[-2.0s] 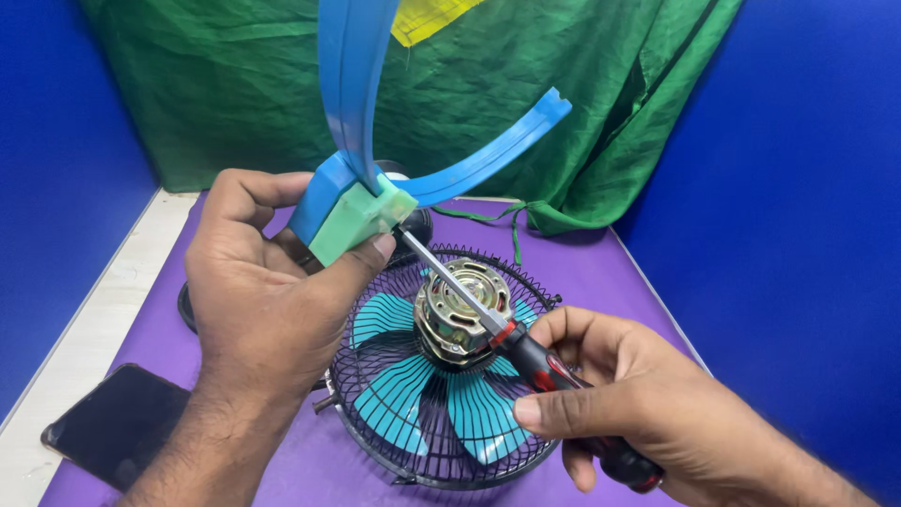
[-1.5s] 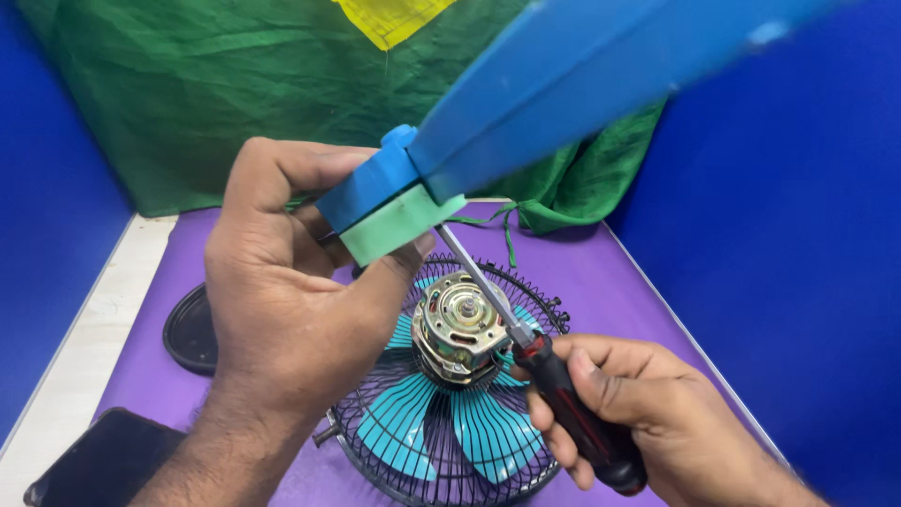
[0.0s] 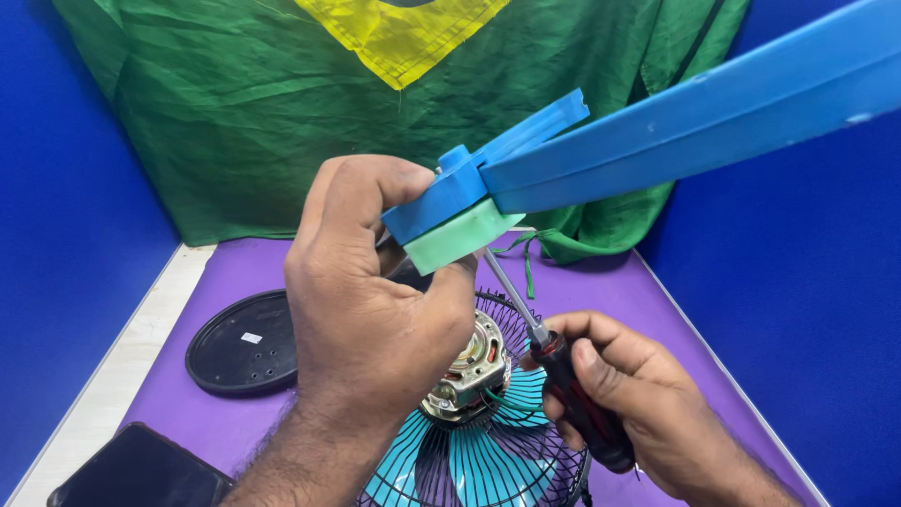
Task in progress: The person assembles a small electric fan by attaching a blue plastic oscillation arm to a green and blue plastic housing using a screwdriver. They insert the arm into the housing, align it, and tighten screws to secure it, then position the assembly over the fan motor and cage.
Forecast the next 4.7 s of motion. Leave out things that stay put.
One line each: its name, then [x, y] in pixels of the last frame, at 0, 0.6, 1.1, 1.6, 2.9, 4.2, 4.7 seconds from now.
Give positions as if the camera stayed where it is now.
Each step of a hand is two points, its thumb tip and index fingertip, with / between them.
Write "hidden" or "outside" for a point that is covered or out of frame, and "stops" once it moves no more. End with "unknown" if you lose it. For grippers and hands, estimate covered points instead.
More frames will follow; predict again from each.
red and black screwdriver: [553, 355] [537, 356] [545, 358] [544, 366] [551, 260] [544, 346] [565, 353]
curved blue plastic arm: [591, 158] [480, 144] [413, 168] [362, 162] [355, 179] [423, 136] [479, 129]
green and blue plastic housing: [446, 220] [395, 241] [383, 268] [373, 257] [383, 257] [375, 217] [399, 215]
left hand: [467, 234]/[429, 194] [426, 253]/[381, 227] [415, 288]/[366, 244] [398, 274]/[353, 242] [394, 256]/[378, 240] [406, 241]/[368, 202] [425, 232]/[392, 189]
right hand: [575, 356]/[544, 340] [551, 356]/[526, 373] [552, 390]/[546, 353] [565, 339]/[519, 372] [580, 308]/[561, 250] [571, 400]/[556, 371] [577, 396]/[581, 355]

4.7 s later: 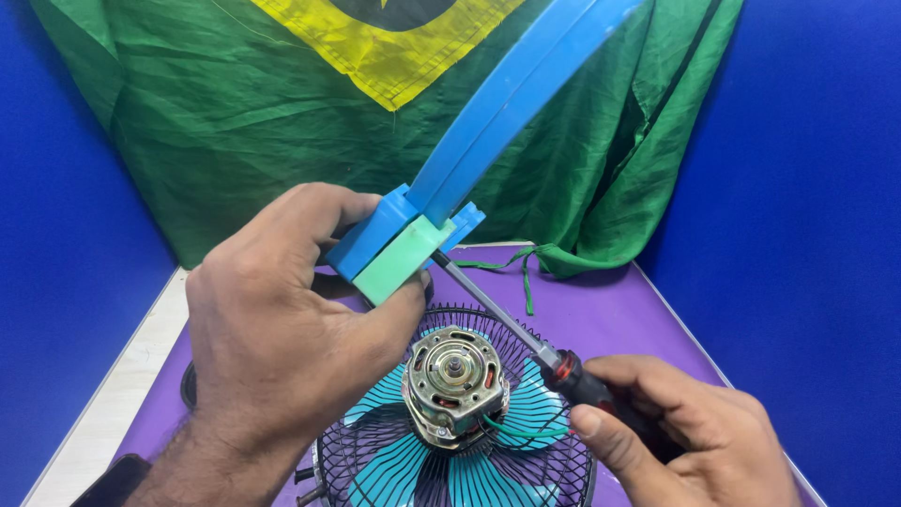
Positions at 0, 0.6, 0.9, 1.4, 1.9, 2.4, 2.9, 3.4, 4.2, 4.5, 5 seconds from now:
red and black screwdriver: [566, 375] [586, 397] [569, 383] [579, 388] [588, 399] [561, 408] [574, 405] [572, 394] [574, 393] [570, 383] [566, 397]
curved blue plastic arm: [465, 158] [503, 160] [481, 163] [478, 158] [500, 158] [564, 179] [577, 159] [507, 149] [477, 160] [500, 161] [446, 165]
green and blue plastic housing: [387, 248] [403, 250] [388, 253] [391, 246] [396, 247] [417, 252] [430, 227] [412, 241] [402, 247] [401, 250] [394, 258]
left hand: [414, 264]/[378, 222] [419, 267]/[394, 214] [410, 263]/[378, 219] [405, 265]/[376, 219] [409, 271]/[386, 209] [426, 263]/[408, 200] [436, 242]/[413, 175] [430, 255]/[397, 195] [432, 271]/[390, 219] [414, 271]/[385, 211] [432, 278]/[384, 225]
right hand: [580, 420]/[583, 376] [624, 434]/[574, 410] [574, 435]/[571, 392] [609, 401]/[577, 407] [621, 384]/[571, 433] [592, 414]/[552, 406] [604, 379]/[547, 413] [576, 419]/[557, 397] [553, 429]/[557, 369] [579, 381]/[566, 382] [557, 380]/[535, 386]

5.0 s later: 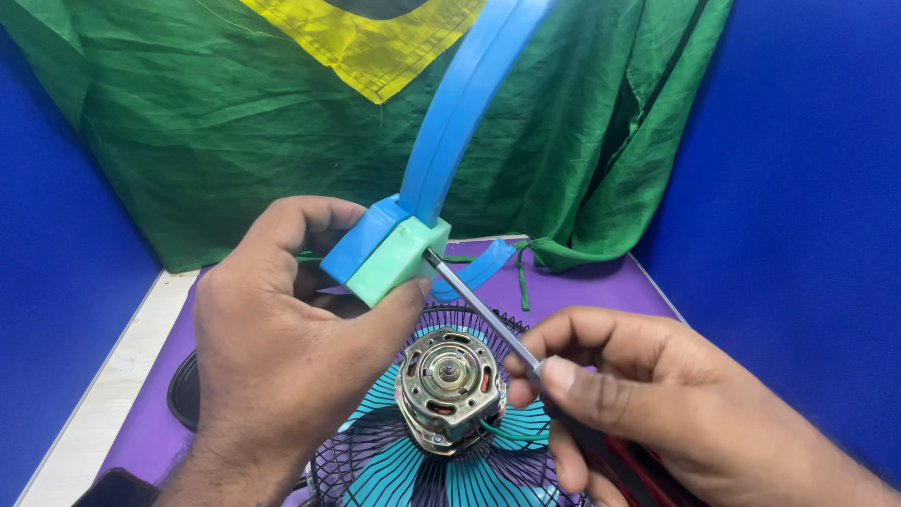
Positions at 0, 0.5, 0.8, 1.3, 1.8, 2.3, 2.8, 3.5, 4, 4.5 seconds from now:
red and black screwdriver: [560, 392] [560, 347] [598, 406] [590, 400] [624, 397] [660, 368] [739, 334] [710, 352] [577, 341] [620, 381]
curved blue plastic arm: [435, 155] [476, 169] [519, 164] [449, 177] [388, 275] [505, 337] [568, 334] [500, 363] [504, 348] [435, 328]
green and blue plastic housing: [383, 252] [405, 255] [417, 254] [390, 263] [312, 272] [401, 315] [480, 310] [388, 312] [462, 351] [384, 350]
left hand: [423, 272]/[372, 218] [428, 277]/[384, 221] [432, 270]/[403, 219] [413, 287]/[371, 243] [306, 282]/[314, 275] [447, 328]/[434, 304] [523, 353]/[508, 331] [418, 347]/[403, 308] [431, 316]/[485, 343] [372, 323]/[397, 330]
right hand: [551, 374]/[530, 381] [551, 365]/[550, 345] [584, 354]/[572, 379] [577, 343]/[547, 365] [619, 326]/[584, 345] [615, 285]/[618, 305] [622, 310]/[652, 312] [644, 331]/[652, 327] [518, 317]/[540, 326] [606, 378]/[611, 398]

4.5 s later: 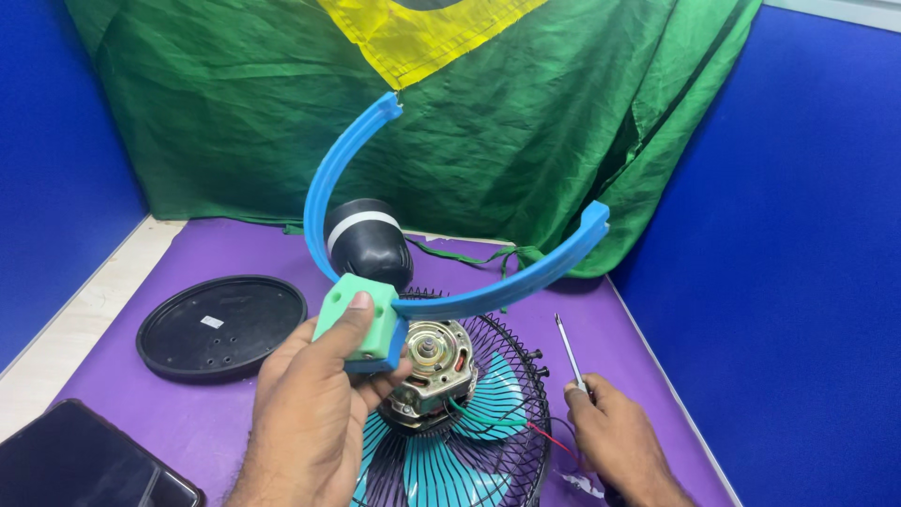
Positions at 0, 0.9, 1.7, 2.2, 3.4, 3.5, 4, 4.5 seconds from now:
red and black screwdriver: [583, 390] [591, 411] stops
curved blue plastic arm: [415, 308] [429, 334] [385, 187] [420, 183] [373, 176] [394, 159] [372, 169] [381, 187]
green and blue plastic housing: [362, 323] [373, 327] [378, 333] [400, 329] [357, 291] [395, 301] [403, 345] [444, 375]
left hand: [354, 293]/[377, 305] [375, 313]/[395, 316] [387, 277]/[393, 296] [429, 287]/[436, 308] [365, 236]/[378, 258] [404, 250]/[419, 278] [398, 276]/[419, 315] [434, 318]/[451, 342]
right hand: [570, 388]/[572, 408] [674, 258]/[609, 265] [476, 378]/[478, 398] [455, 343]/[454, 372] [526, 426]/[554, 422] [497, 377]/[519, 383] [510, 367]/[507, 365] [529, 352]/[523, 383]

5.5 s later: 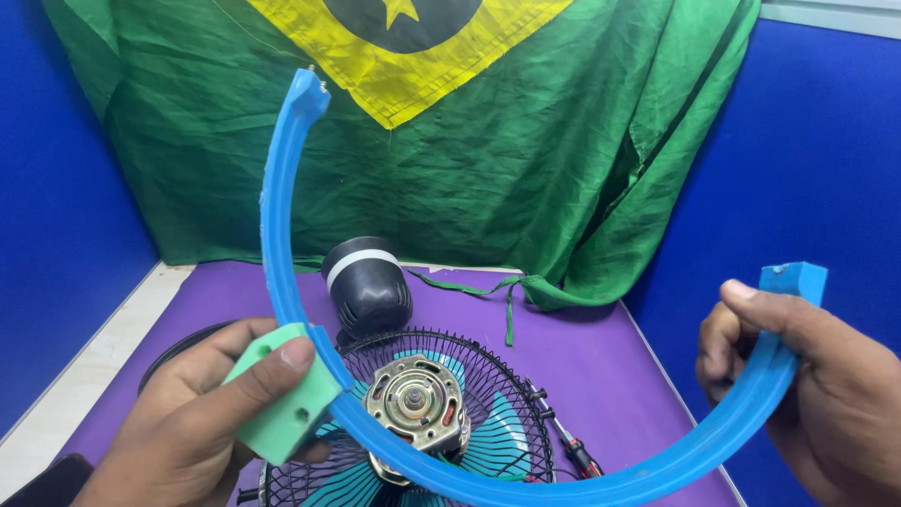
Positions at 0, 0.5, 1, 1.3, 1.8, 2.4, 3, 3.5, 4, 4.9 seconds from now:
curved blue plastic arm: [436, 477] [523, 489] [544, 436] [528, 447] [511, 444] [555, 443] [508, 478] [481, 392] [444, 425] [453, 409]
green and blue plastic housing: [286, 392] [384, 448] [456, 460] [398, 448] [352, 435] [466, 463] [368, 465] [369, 390] [266, 414] [230, 463]
left hand: [293, 354]/[301, 346] [442, 435]/[419, 415] [521, 428]/[493, 433] [466, 447]/[438, 400] [417, 428]/[398, 387] [520, 428]/[509, 440] [423, 469]/[420, 445] [395, 372]/[384, 349] [273, 382]/[309, 382] [221, 387]/[308, 421]
right hand: [740, 282]/[720, 359] [730, 335]/[725, 392] [686, 317]/[663, 367] [713, 274]/[707, 334] [740, 240]/[728, 302] [697, 332]/[676, 375] [710, 309]/[689, 360] [590, 398]/[546, 403] [676, 379]/[622, 384] [593, 301]/[618, 266]

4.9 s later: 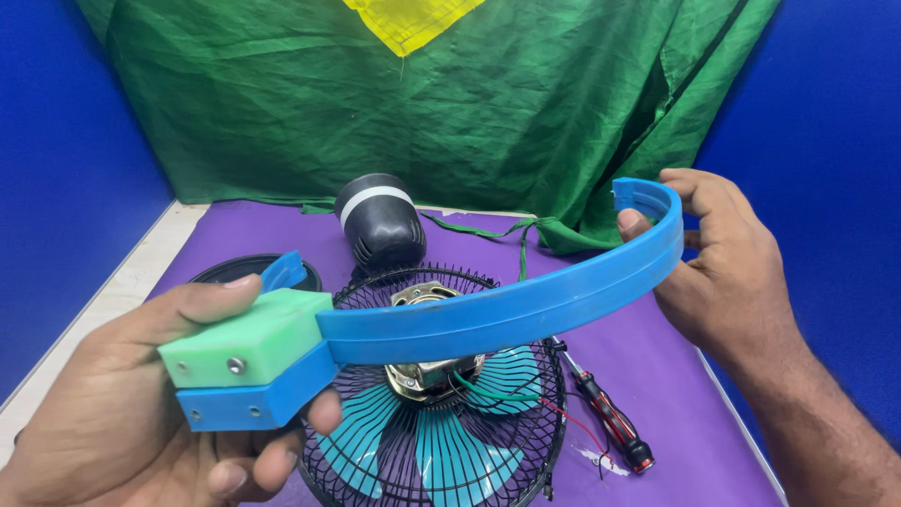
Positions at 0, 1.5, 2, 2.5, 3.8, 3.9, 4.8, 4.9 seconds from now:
curved blue plastic arm: [472, 321] [390, 201] [386, 186] [389, 185] [407, 208] [423, 231] [422, 246] [423, 249]
green and blue plastic housing: [253, 359] [237, 252] [270, 227] [286, 223] [299, 243] [318, 259] [337, 265] [338, 269]
left hand: [241, 286]/[328, 327] [252, 406]/[253, 382] [247, 408]/[256, 397] [247, 395]/[257, 393] [278, 412]/[274, 384] [278, 416]/[272, 386] [284, 417]/[274, 376] [285, 418]/[275, 376]
right hand: [620, 221]/[650, 185] [530, 266]/[539, 309] [543, 285]/[532, 301] [544, 261]/[538, 298] [559, 297]/[550, 300] [563, 312]/[550, 305] [557, 332]/[562, 304] [557, 344]/[559, 312]

